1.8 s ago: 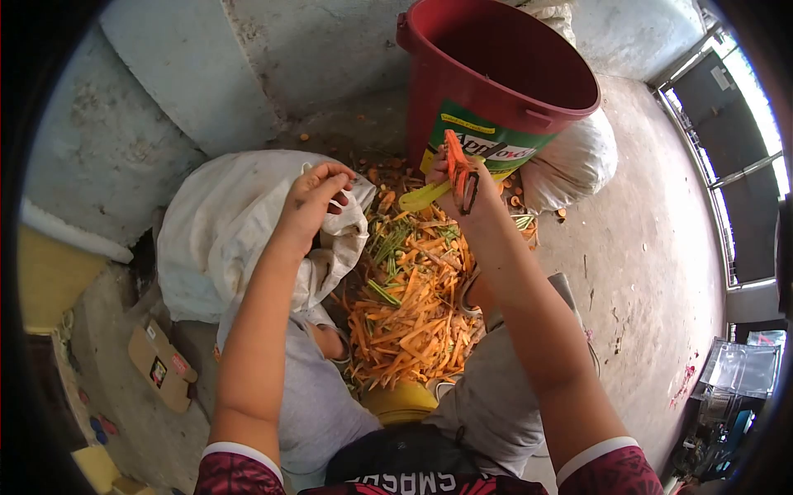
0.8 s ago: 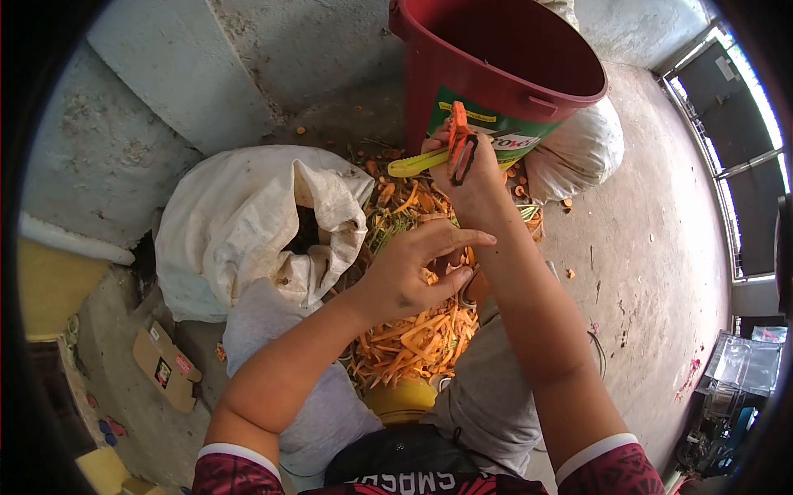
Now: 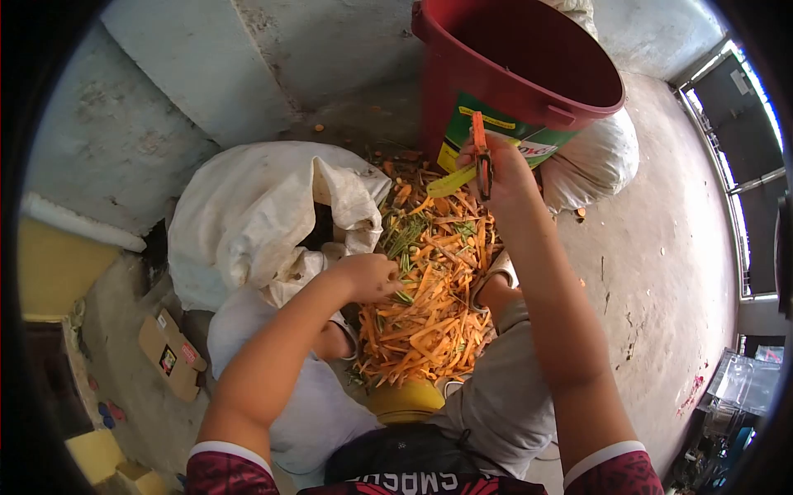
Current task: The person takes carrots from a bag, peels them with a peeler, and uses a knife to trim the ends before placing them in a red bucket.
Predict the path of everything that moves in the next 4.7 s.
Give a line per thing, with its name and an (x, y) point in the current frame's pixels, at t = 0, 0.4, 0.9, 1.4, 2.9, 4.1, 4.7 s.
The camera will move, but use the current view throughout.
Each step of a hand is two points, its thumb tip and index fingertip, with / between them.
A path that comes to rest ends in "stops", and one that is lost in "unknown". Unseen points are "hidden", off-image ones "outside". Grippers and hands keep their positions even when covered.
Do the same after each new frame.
orange plastic peeler: (481, 151) (462, 153) (453, 169) (446, 174) (512, 224) (430, 277) (418, 288)
yellow-handled knife: (456, 181) (506, 132) (487, 136) (475, 140) (557, 190) (430, 230) hidden
slender carrot: hidden hidden hidden hidden (374, 240) (394, 219) (333, 209)
open white woven sack: (270, 223) (273, 224) (270, 223) (275, 224) (243, 224) stops
left hand: (395, 286)/(387, 280) (233, 181)/(233, 163) (279, 317)/(278, 315) (263, 239)/(262, 236) (375, 174)/(382, 185) (387, 235)/(378, 217) (341, 166)/(338, 174)
right hand: (480, 127)/(476, 128) (472, 130)/(468, 124) (460, 139)/(452, 134) (447, 145)/(443, 142) (523, 190)/(512, 185) (419, 246)/(427, 247) (415, 278)/(419, 276)

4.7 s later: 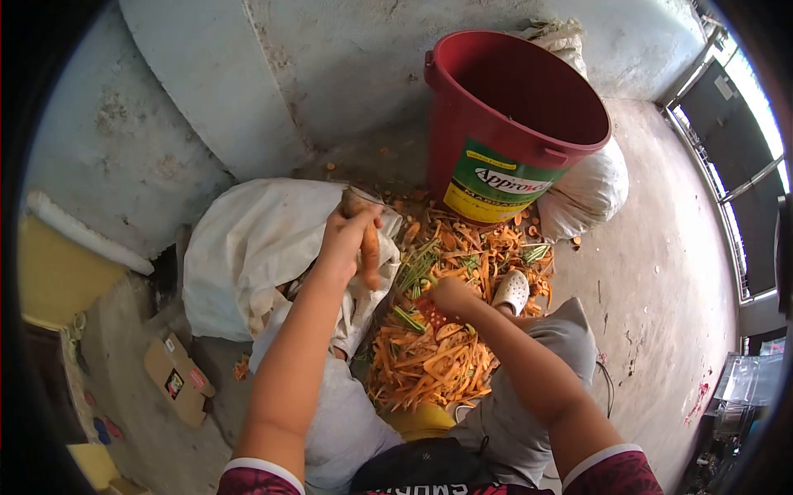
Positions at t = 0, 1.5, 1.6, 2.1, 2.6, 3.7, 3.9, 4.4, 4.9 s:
orange plastic peeler: (434, 314) (419, 276) (418, 275) (461, 229) (482, 216) (516, 195) (523, 195) (443, 235) (540, 195)
yellow-handled knife: hidden (442, 241) (441, 241) (491, 206) (514, 203) (545, 194) (556, 197) (476, 233) (570, 195)
slender carrot: (368, 241) (367, 216) (369, 217) (417, 218) (416, 232) (437, 282) (423, 261) (425, 274) (467, 288)
left hand: (376, 204)/(372, 211) (313, 177)/(329, 186) (314, 181)/(333, 175) (388, 205)/(413, 200) (411, 210)/(432, 227) (440, 254)/(449, 281) (423, 238)/(437, 262) (435, 230)/(453, 235) (464, 261)/(473, 289)
right hand: (431, 305)/(434, 304) (422, 250)/(407, 250) (420, 249)/(408, 250) (467, 204)/(457, 197) (490, 193)/(482, 191) (532, 185)/(529, 187) (540, 184)/(533, 181) (455, 213)/(463, 205) (559, 181)/(556, 183)

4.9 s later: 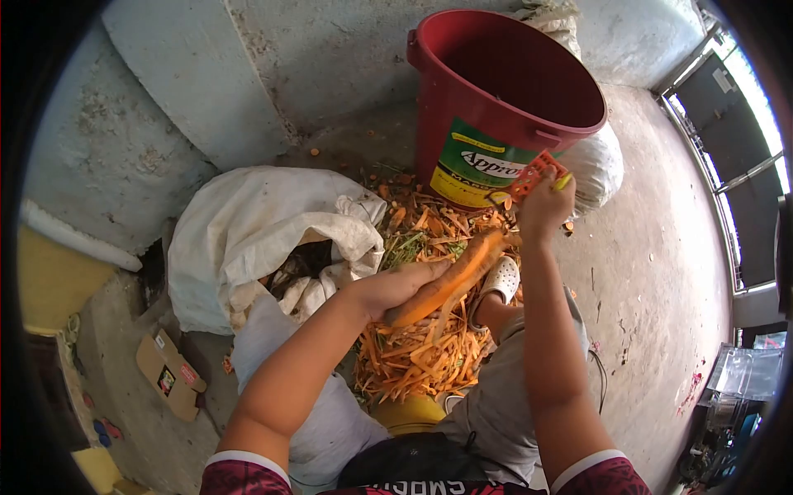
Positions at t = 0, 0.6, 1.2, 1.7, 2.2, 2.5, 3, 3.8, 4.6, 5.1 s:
orange plastic peeler: (530, 181) (423, 224) (463, 191) (443, 202) (474, 184) (413, 223) (468, 187) (453, 194) (500, 173) (504, 170)
yellow-handled knife: (563, 181) (456, 219) (504, 191) (479, 195) (514, 184) (452, 215) (502, 187) (492, 192) (536, 174) (548, 175)
slender carrot: (449, 282) (409, 272) (414, 243) (415, 264) (410, 253) (399, 272) (420, 263) (409, 242) (426, 259) (402, 261)
left hand: (445, 253)/(456, 283) (412, 219)/(436, 233) (413, 222)/(429, 246) (416, 229)/(438, 247) (406, 234)/(424, 252) (410, 220)/(427, 232) (423, 233)/(439, 257) (401, 218)/(423, 235) (417, 231)/(444, 259) (404, 230)/(416, 242)
right hand: (551, 166)/(548, 168) (439, 205)/(447, 196) (477, 171)/(475, 170) (460, 184)/(469, 174) (490, 169)/(488, 170) (428, 199)/(433, 194) (485, 171)/(494, 168) (469, 176)/(469, 175) (521, 156)/(534, 153) (527, 155)/(524, 157)

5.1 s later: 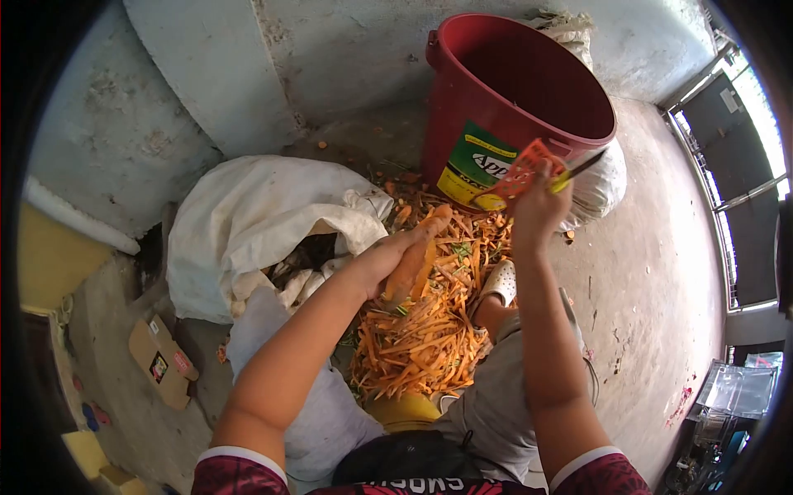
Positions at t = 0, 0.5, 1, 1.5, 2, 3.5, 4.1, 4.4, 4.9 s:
orange plastic peeler: (519, 174) (432, 213) (504, 177) (496, 176) (434, 208) (432, 212) (482, 177) (421, 215) (547, 176)
yellow-handled knife: (561, 182) (470, 210) (539, 178) (537, 180) (470, 210) (468, 206) (520, 182) (455, 211) (579, 182)
slender carrot: (414, 257) (410, 260) (430, 256) (407, 234) (413, 252) (411, 256) (410, 239) (402, 256) (426, 254)
left hand: (418, 226)/(427, 239) (419, 212)/(439, 221) (427, 226)/(441, 253) (408, 207)/(423, 220) (413, 211)/(437, 227) (421, 212)/(442, 226) (409, 210)/(422, 233) (412, 196)/(435, 207) (421, 220)/(432, 250)
right hand: (543, 162)/(539, 163) (451, 189)/(455, 184) (524, 167)/(535, 161) (520, 162)/(517, 162) (457, 187)/(466, 182) (457, 191)/(461, 187) (500, 163)/(497, 165) (440, 191)/(447, 183) (567, 167)/(567, 169)

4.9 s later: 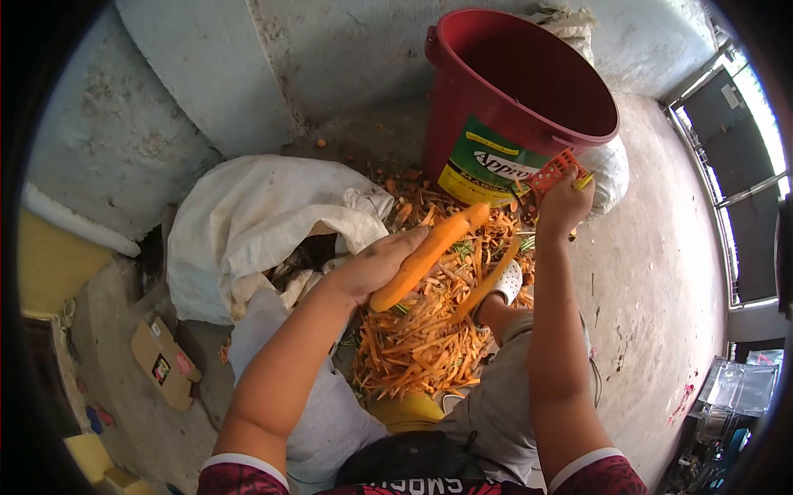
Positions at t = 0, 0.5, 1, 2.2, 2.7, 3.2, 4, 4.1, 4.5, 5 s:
orange plastic peeler: (550, 174) (534, 182) (546, 163) (431, 245) (425, 250) (431, 243) (440, 232) (439, 238) (435, 245) (445, 264)
yellow-handled knife: (584, 181) (580, 189) (578, 173) (440, 211) (433, 215) (441, 207) (456, 194) (454, 202) (451, 215) (437, 200)
slender carrot: (428, 256) (433, 255) (439, 250) (398, 201) (394, 207) (436, 221) (406, 207) (406, 206) (408, 202) (439, 235)
left hand: (422, 221)/(433, 252) (453, 253)/(448, 251) (455, 258)/(447, 256) (408, 204)/(393, 196) (412, 208)/(396, 197) (458, 235)/(443, 210) (408, 229)/(403, 211) (407, 226)/(400, 210) (412, 221)/(404, 204) (432, 244)/(432, 228)
right hand: (571, 165)/(571, 167) (558, 164)/(556, 164) (565, 156)/(571, 157) (430, 219)/(436, 218) (423, 226)/(428, 217) (396, 229)/(382, 231) (440, 198)/(441, 195) (439, 205)/(440, 200) (436, 223)/(436, 212) (438, 233)/(441, 222)

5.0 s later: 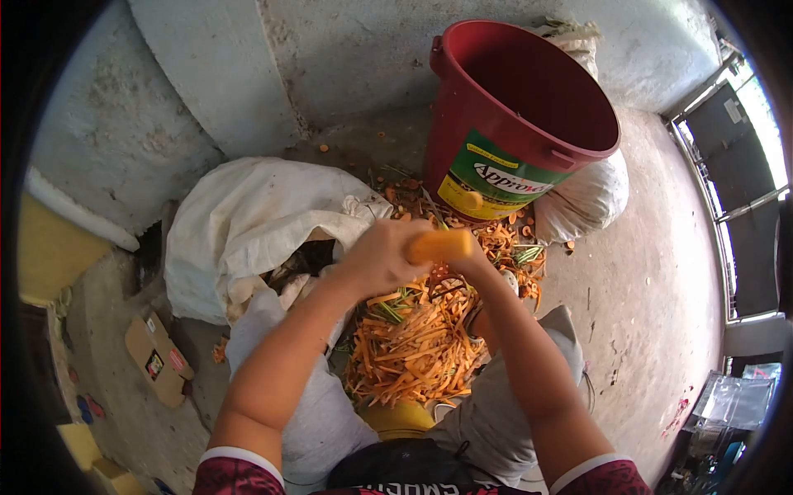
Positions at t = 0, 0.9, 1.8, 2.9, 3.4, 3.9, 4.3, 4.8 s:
orange plastic peeler: (440, 275) (450, 214) (521, 170) (504, 189) (500, 196) (507, 199) (510, 199) (517, 190)
yellow-handled knife: (435, 210) (485, 181) (557, 156) (534, 165) (529, 169) (535, 173) (540, 175) (549, 169)
slender carrot: (434, 246) (403, 239) hidden hidden hidden hidden hidden hidden
thick carrot with dark stem: hidden hidden hidden hidden hidden hidden (288, 253) (374, 254)
open white woven sack: (265, 233) (265, 233) (265, 233) (265, 241) (271, 239) (271, 244) (280, 239) (292, 241)
left hand: (427, 256)/(428, 239) (417, 259)/(421, 239) (292, 277)/(295, 280) (225, 217)/(221, 208) (233, 235)/(229, 223) (229, 301)/(227, 290) (263, 254)/(263, 239) (334, 251)/(337, 246)
right hand: (434, 244)/(438, 233) (459, 182)/(448, 183) (540, 147)/(523, 133) (515, 162)/(501, 162) (508, 169)/(499, 171) (511, 173)/(506, 175) (516, 173)/(508, 175) (528, 165)/(517, 169)

